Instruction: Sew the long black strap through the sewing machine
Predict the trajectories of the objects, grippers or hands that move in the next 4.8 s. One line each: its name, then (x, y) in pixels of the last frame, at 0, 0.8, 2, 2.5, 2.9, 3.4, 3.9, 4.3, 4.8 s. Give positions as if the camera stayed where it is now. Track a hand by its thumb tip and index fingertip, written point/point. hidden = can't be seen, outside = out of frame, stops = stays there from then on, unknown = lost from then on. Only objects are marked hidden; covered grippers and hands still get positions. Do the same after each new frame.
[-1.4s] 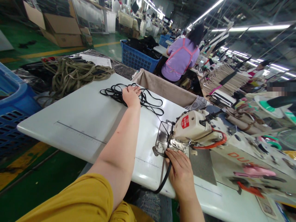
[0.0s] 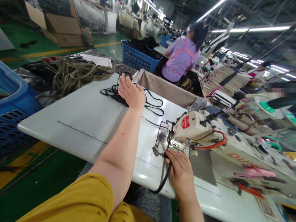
long black strap: (146, 104) (135, 98) (131, 98) (144, 100) (142, 100) (129, 98) (134, 98) (134, 98) (131, 98)
left hand: (136, 87)/(129, 75) (162, 113)/(162, 113) (146, 90)/(147, 93) (135, 85)/(138, 88) (124, 83)/(129, 86) (146, 92)/(152, 88) (164, 116)/(163, 114) (157, 100)/(157, 102) (149, 93)/(149, 95)

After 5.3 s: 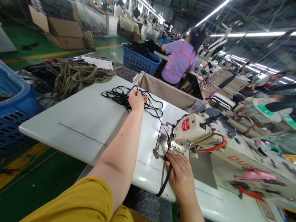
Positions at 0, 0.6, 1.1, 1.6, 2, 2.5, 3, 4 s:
long black strap: (145, 105) (143, 103) (143, 103) (144, 105) (132, 100) (134, 100) (134, 100) (143, 104)
left hand: (139, 91)/(139, 91) (126, 85)/(127, 83) (123, 85)/(125, 81) (128, 83)/(127, 79) (151, 99)/(155, 93) (166, 126)/(166, 122) (158, 103)/(158, 105) (138, 91)/(139, 92)

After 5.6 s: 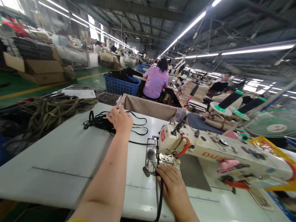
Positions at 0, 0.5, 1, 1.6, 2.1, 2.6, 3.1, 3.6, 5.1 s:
long black strap: (107, 123) (116, 122) (115, 122) (114, 123) (112, 122) (124, 123) (123, 123) (122, 123) (116, 123)
left hand: (126, 114)/(123, 107) (152, 138)/(152, 137) (145, 125)/(146, 126) (138, 118)/(140, 120) (127, 114)/(128, 115) (116, 111)/(117, 112) (104, 109)/(108, 110) (102, 107)/(106, 107) (151, 135)/(150, 132)

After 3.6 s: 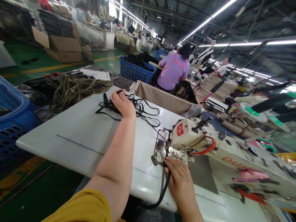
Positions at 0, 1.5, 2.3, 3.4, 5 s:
long black strap: (138, 110) (130, 109) (127, 107) (138, 110) (137, 112)
left hand: (119, 90)/(123, 90) (163, 128)/(161, 124) (146, 103)/(147, 104) (129, 95)/(128, 94) (116, 95)/(109, 83)

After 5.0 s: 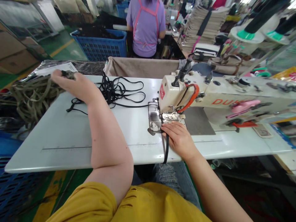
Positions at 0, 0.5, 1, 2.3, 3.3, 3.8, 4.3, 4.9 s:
long black strap: (111, 93) (104, 94) (105, 94) (114, 90) (97, 92) (103, 92) (103, 93) (99, 94)
left hand: (79, 83)/(60, 71) (144, 90)/(144, 87) (144, 90)/(144, 92) (99, 77)/(102, 81) (127, 80)/(130, 75) (152, 97)/(149, 97) (133, 82)/(137, 86) (112, 79)/(118, 80)

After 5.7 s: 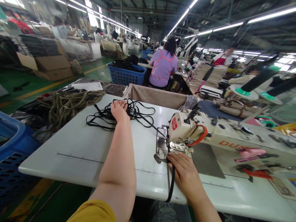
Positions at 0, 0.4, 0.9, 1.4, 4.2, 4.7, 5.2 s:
long black strap: (132, 113) (131, 112) (129, 112) (133, 112) (116, 111) stops
left hand: (114, 101)/(120, 101) (113, 100)/(119, 101) (113, 107)/(108, 105) (119, 102)/(117, 94) (140, 101)/(136, 107) stops

